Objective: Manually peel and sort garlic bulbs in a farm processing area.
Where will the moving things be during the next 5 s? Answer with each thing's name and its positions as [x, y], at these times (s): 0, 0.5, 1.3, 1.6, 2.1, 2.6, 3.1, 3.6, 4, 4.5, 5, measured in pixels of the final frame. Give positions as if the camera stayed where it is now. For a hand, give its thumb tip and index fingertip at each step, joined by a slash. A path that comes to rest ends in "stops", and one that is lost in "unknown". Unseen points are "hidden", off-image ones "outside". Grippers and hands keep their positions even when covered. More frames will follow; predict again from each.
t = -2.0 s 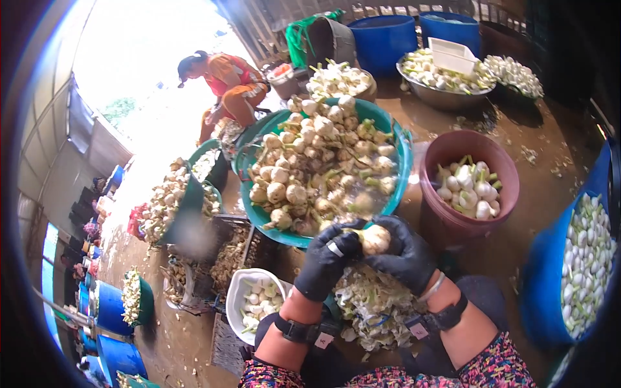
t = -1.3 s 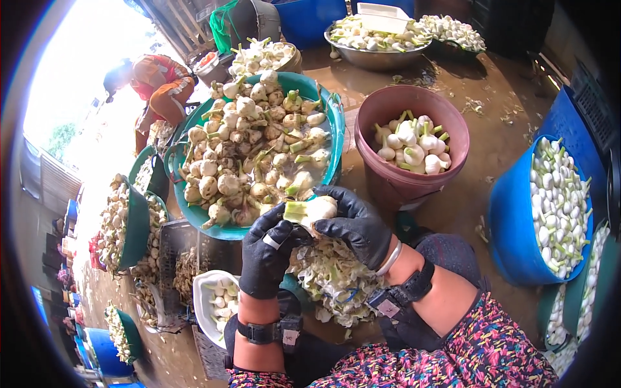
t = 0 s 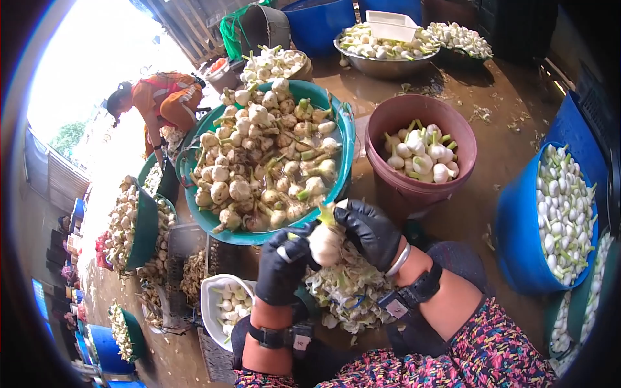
garlic bulb with green stem: [325, 244] [319, 229] hidden hidden hidden hidden hidden hidden hidden hidden hidden
garlic bulb with green stem: [314, 186] [314, 186] [309, 191] [321, 202] [323, 220] [327, 225] [333, 233] [327, 227] [338, 235] [338, 264] [338, 220]
left hand: [302, 240]/[307, 232] [287, 225]/[306, 225] [295, 200]/[291, 196] [308, 220]/[306, 207] [300, 222]/[306, 216] [308, 227]/[312, 218] [312, 234]/[314, 220] [310, 239]/[312, 229] [325, 248]/[324, 235] [286, 236]/[287, 225] [325, 242]/[315, 214]
right hand: [341, 215]/[330, 215] [336, 245]/[329, 209] [333, 219]/[332, 213] [326, 228]/[330, 184] [317, 237]/[319, 204] [332, 218]/[320, 214] [344, 207]/[323, 214] [328, 251]/[319, 223] [333, 245]/[332, 224] [353, 270]/[322, 258] [335, 237]/[335, 204]

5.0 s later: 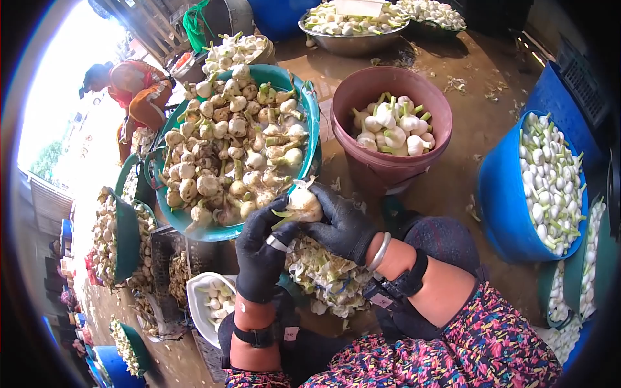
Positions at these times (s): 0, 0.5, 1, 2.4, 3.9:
left hand: [292, 229]/[279, 201] [297, 235]/[297, 230] [281, 234]/[276, 214] [266, 194]/[265, 180] [271, 221]/[278, 225]
right hand: [303, 222]/[300, 188] [297, 229]/[304, 193] [303, 214]/[287, 197] [347, 156]/[343, 154] [290, 225]/[282, 207]

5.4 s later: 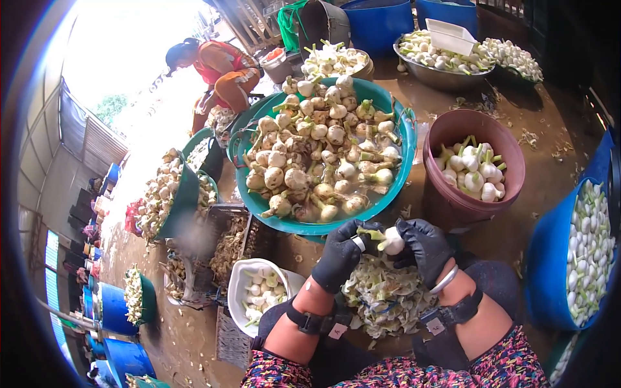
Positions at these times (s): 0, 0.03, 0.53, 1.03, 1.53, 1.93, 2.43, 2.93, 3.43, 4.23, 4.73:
small garlic bulb with green stem: [391, 241] [392, 240] [395, 236] [383, 237] [387, 244] [388, 245] [408, 236] [403, 247] [408, 247] [399, 246] [402, 253]
garlic bulb with green stem: hidden hidden hidden hidden hidden hidden hidden hidden [372, 181] [379, 222] [387, 221]
left hand: [371, 240]/[377, 230] [372, 239]/[379, 229] [378, 238]/[383, 234] [349, 236]/[351, 214] [369, 239]/[374, 234] [361, 232]/[368, 225] [346, 196]/[346, 183] [364, 171]/[366, 165] [365, 179]/[363, 169] [361, 224]/[364, 226] [366, 230]/[360, 229]
right hand: [401, 225]/[390, 231] [403, 223]/[393, 227] [391, 244]/[393, 228] [382, 248]/[373, 233] [397, 227]/[390, 217] [373, 253]/[369, 233] [398, 222]/[394, 222] [396, 229]/[391, 221] [400, 223]/[397, 221] [375, 238]/[387, 203] [387, 233]/[385, 210]

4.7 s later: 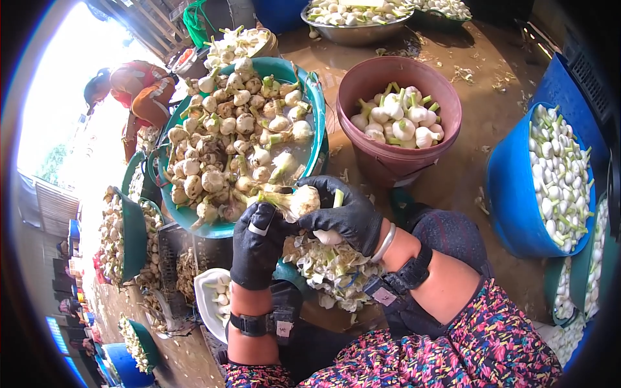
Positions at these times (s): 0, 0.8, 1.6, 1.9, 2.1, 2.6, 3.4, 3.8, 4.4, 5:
small garlic bulb with green stem: [329, 232] [335, 235] [336, 239] [337, 228] [320, 257] [339, 219] [327, 233] [333, 208] [330, 240] [329, 240]
garlic bulb with green stem: [303, 202] [301, 210] [314, 210] [309, 224] [295, 221] [301, 215] [373, 106] hidden hidden hidden
garlic bulb with thick green stem: [284, 163] [284, 163] [284, 163] [284, 163] [284, 163] [284, 163] [284, 163] [282, 162] [306, 211] [308, 208]
left hand: [283, 217]/[277, 218] [283, 221]/[288, 216] [302, 224]/[296, 208] [288, 222]/[289, 212] [277, 215]/[281, 207] [275, 207]/[281, 201] [275, 141]/[272, 119] [270, 178]/[269, 167] [279, 211]/[289, 208] [288, 221]/[292, 212]
right hand: [303, 215]/[298, 190] [312, 205]/[306, 188] [310, 216]/[307, 199] [317, 219]/[304, 201] [318, 259]/[306, 243] [316, 220]/[309, 197] [316, 248]/[311, 243] [316, 219]/[309, 192] [299, 225]/[294, 196] [302, 225]/[301, 191]

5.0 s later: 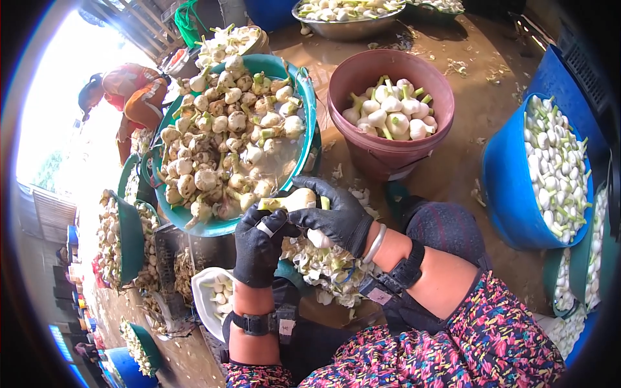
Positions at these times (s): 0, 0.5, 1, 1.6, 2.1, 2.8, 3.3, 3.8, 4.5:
small garlic bulb with green stem: [321, 234] [332, 232] [326, 239] [331, 236] [322, 224] [313, 218] hidden hidden hidden
garlic bulb with thick green stem: [299, 202] [298, 217] [300, 202] [303, 200] [282, 222] [370, 87] hidden hidden hidden
garlic bulb with green stem: hidden hidden hidden hidden hidden hidden [263, 189] [265, 185] [285, 205]
left hand: [280, 216]/[284, 207] [271, 217]/[273, 195] [287, 217]/[287, 216] [274, 222]/[270, 191] [259, 223]/[263, 208] [285, 196]/[278, 158] [205, 279]/[201, 271] [250, 189]/[259, 175] [256, 210]/[263, 196]
right hand: [294, 219]/[292, 185] [303, 208]/[288, 216] [291, 218]/[299, 184] [296, 214]/[296, 197] [299, 206]/[286, 197] [308, 195]/[293, 185] [309, 184]/[304, 182] [309, 183]/[309, 181] [285, 222]/[282, 186]

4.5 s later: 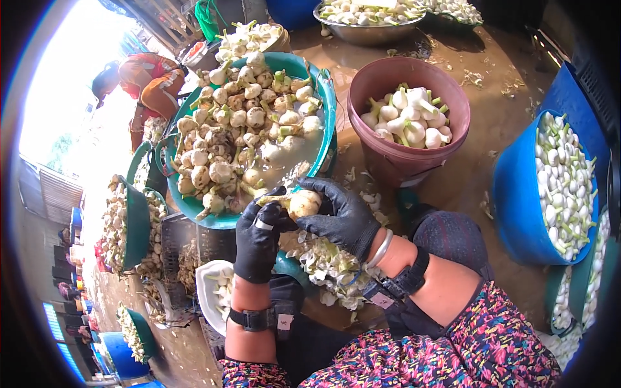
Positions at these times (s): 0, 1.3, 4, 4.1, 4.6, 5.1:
garlic bulb with green stem: [304, 204] [318, 217] [305, 223] [303, 222] [287, 208] [291, 202]
left hand: [272, 206]/[279, 193] [279, 219]/[287, 206] [283, 218]/[286, 202] [282, 219]/[285, 203] [263, 212]/[269, 199] [274, 219]/[272, 200]
right hand: [301, 221]/[299, 185] [320, 203]/[302, 206] [312, 211]/[298, 206] [313, 210]/[299, 207] [320, 210]/[318, 207] [321, 189]/[324, 182]

